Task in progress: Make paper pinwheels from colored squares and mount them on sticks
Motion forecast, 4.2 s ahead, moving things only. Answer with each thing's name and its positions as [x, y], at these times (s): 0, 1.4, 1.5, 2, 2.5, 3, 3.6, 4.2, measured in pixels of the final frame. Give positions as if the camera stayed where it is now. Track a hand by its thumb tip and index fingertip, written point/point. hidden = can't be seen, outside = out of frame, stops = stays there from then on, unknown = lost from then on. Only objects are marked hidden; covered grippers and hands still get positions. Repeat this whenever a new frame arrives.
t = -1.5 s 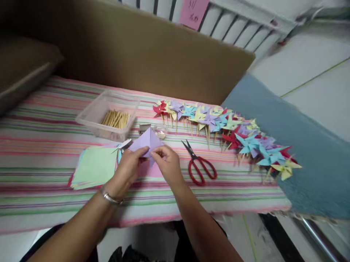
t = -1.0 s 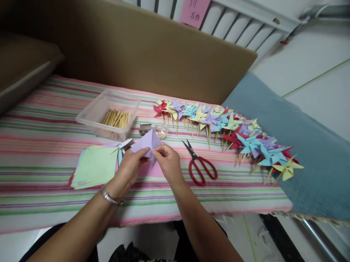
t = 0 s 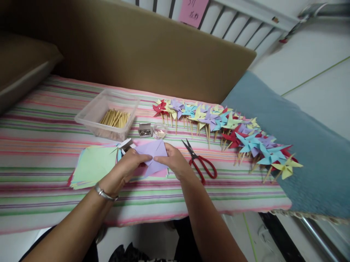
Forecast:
lavender paper pinwheel sheet: [152, 156] [140, 143] [143, 145] [149, 149] [148, 150] [149, 151] [156, 161] [159, 153]
left hand: [155, 157]/[152, 156] [141, 145]/[138, 146] [145, 147]/[142, 147] [150, 151]/[145, 153] [150, 151]/[144, 155] [148, 153]/[148, 153] [153, 164]/[153, 164] [151, 148]/[149, 140]
right hand: [154, 159]/[154, 148] [150, 155]/[147, 155] [150, 155]/[148, 155] [150, 153]/[151, 155] [151, 153]/[152, 155] [163, 147]/[169, 133] [156, 164]/[155, 160] [158, 152]/[159, 152]

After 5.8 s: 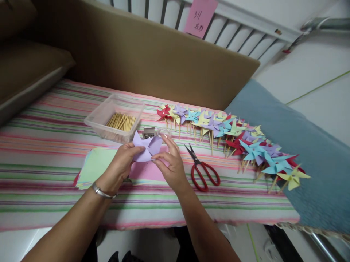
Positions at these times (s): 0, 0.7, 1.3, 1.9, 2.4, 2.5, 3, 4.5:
lavender paper pinwheel sheet: [147, 148] [151, 152] [152, 153] [159, 166] [156, 155] [156, 153] [150, 151] [150, 154]
left hand: [148, 148]/[145, 149] [155, 155]/[153, 153] [156, 156]/[154, 155] [159, 167]/[155, 167] [157, 156]/[148, 139] [159, 154]/[151, 140] [152, 150]/[149, 148] [154, 153]/[152, 150]
right hand: [154, 158]/[151, 159] [155, 156]/[156, 159] [156, 157]/[157, 159] [160, 166]/[158, 161] [161, 157]/[160, 146] [161, 155]/[161, 145] [160, 152]/[162, 145] [153, 157]/[153, 159]

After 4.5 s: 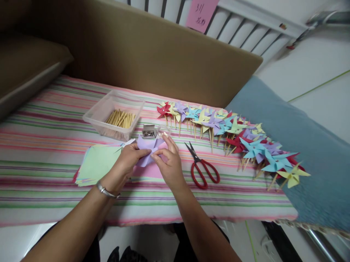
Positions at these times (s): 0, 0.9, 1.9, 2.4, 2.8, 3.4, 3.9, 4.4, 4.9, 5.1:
lavender paper pinwheel sheet: [149, 151] [151, 153] [153, 154] [150, 147] [152, 148] [151, 148] [153, 150] [155, 154] [133, 132] [110, 124]
left hand: [153, 151]/[152, 147] [156, 153]/[155, 151] [158, 156]/[157, 151] [152, 149]/[149, 147] [154, 151]/[151, 147] [152, 150]/[151, 147] [154, 152]/[152, 149] [159, 155]/[158, 151] [135, 136]/[132, 135] [112, 126]/[103, 132]
right hand: [153, 154]/[153, 156] [157, 153]/[156, 155] [157, 153]/[157, 156] [160, 150]/[162, 143] [154, 155]/[153, 153] [153, 156]/[151, 155] [159, 152]/[161, 147] [157, 156]/[160, 159] [160, 151]/[159, 150] [159, 150]/[157, 149]

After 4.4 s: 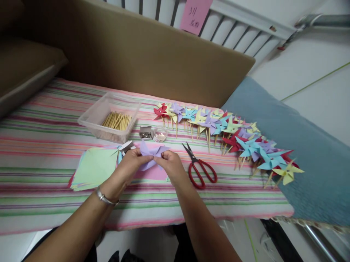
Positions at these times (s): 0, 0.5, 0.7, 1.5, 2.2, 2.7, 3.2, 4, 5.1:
lavender paper pinwheel sheet: [152, 156] [129, 134] [105, 126] [78, 120] [111, 134] [118, 133] [121, 131] [124, 134] [144, 144]
left hand: [155, 156]/[155, 153] [130, 139]/[128, 138] [107, 129]/[98, 135] [80, 121]/[80, 124] [110, 133]/[113, 130] [120, 135]/[119, 131] [124, 134]/[119, 132] [125, 136]/[123, 132] [145, 147]/[142, 145]
right hand: [153, 157]/[157, 161] [156, 153]/[155, 151] [155, 151]/[154, 150] [135, 147]/[135, 149] [125, 153]/[122, 142] [123, 155]/[124, 144] [138, 154]/[138, 152] [156, 159]/[152, 159] [160, 149]/[157, 149]

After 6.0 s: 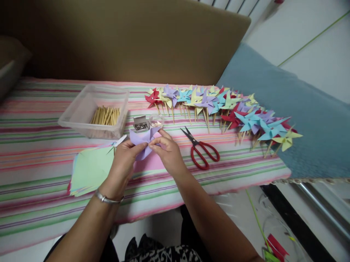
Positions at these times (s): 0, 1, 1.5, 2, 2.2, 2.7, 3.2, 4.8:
lavender paper pinwheel sheet: [145, 143] [146, 142] [147, 142] [149, 143] [149, 144] [149, 144] [149, 144] [15, 132]
left hand: [149, 142]/[147, 140] [150, 143]/[148, 139] [150, 143]/[149, 140] [153, 144]/[150, 140] [153, 144]/[151, 140] [155, 145]/[153, 140] [155, 144]/[154, 139] [12, 133]/[19, 126]
right hand: [151, 145]/[149, 145] [150, 144]/[151, 147] [151, 145]/[152, 145] [152, 144]/[154, 145] stops

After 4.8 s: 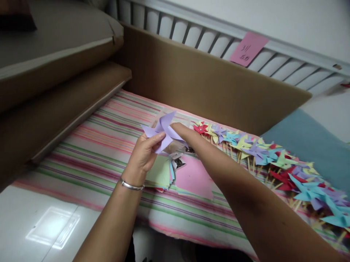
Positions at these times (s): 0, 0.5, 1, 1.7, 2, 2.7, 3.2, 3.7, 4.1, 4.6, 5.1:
lavender paper pinwheel sheet: [165, 132] [166, 132] [173, 137] [214, 180] [215, 178] [214, 175] [213, 175] [213, 174] [213, 174] [211, 171] [198, 154]
thin wooden stick: hidden hidden hidden [218, 167] [219, 171] [216, 171] [214, 171] [214, 171] [214, 171] [211, 170] [209, 169]
left hand: [167, 133]/[165, 129] [168, 134]/[168, 130] [176, 139]/[175, 132] [215, 181]/[216, 180] [213, 177]/[216, 176] [212, 171]/[215, 172] [210, 171]/[212, 171] [210, 170]/[212, 170] [211, 171]/[212, 170] [210, 169]/[210, 169] [199, 157]/[193, 153]

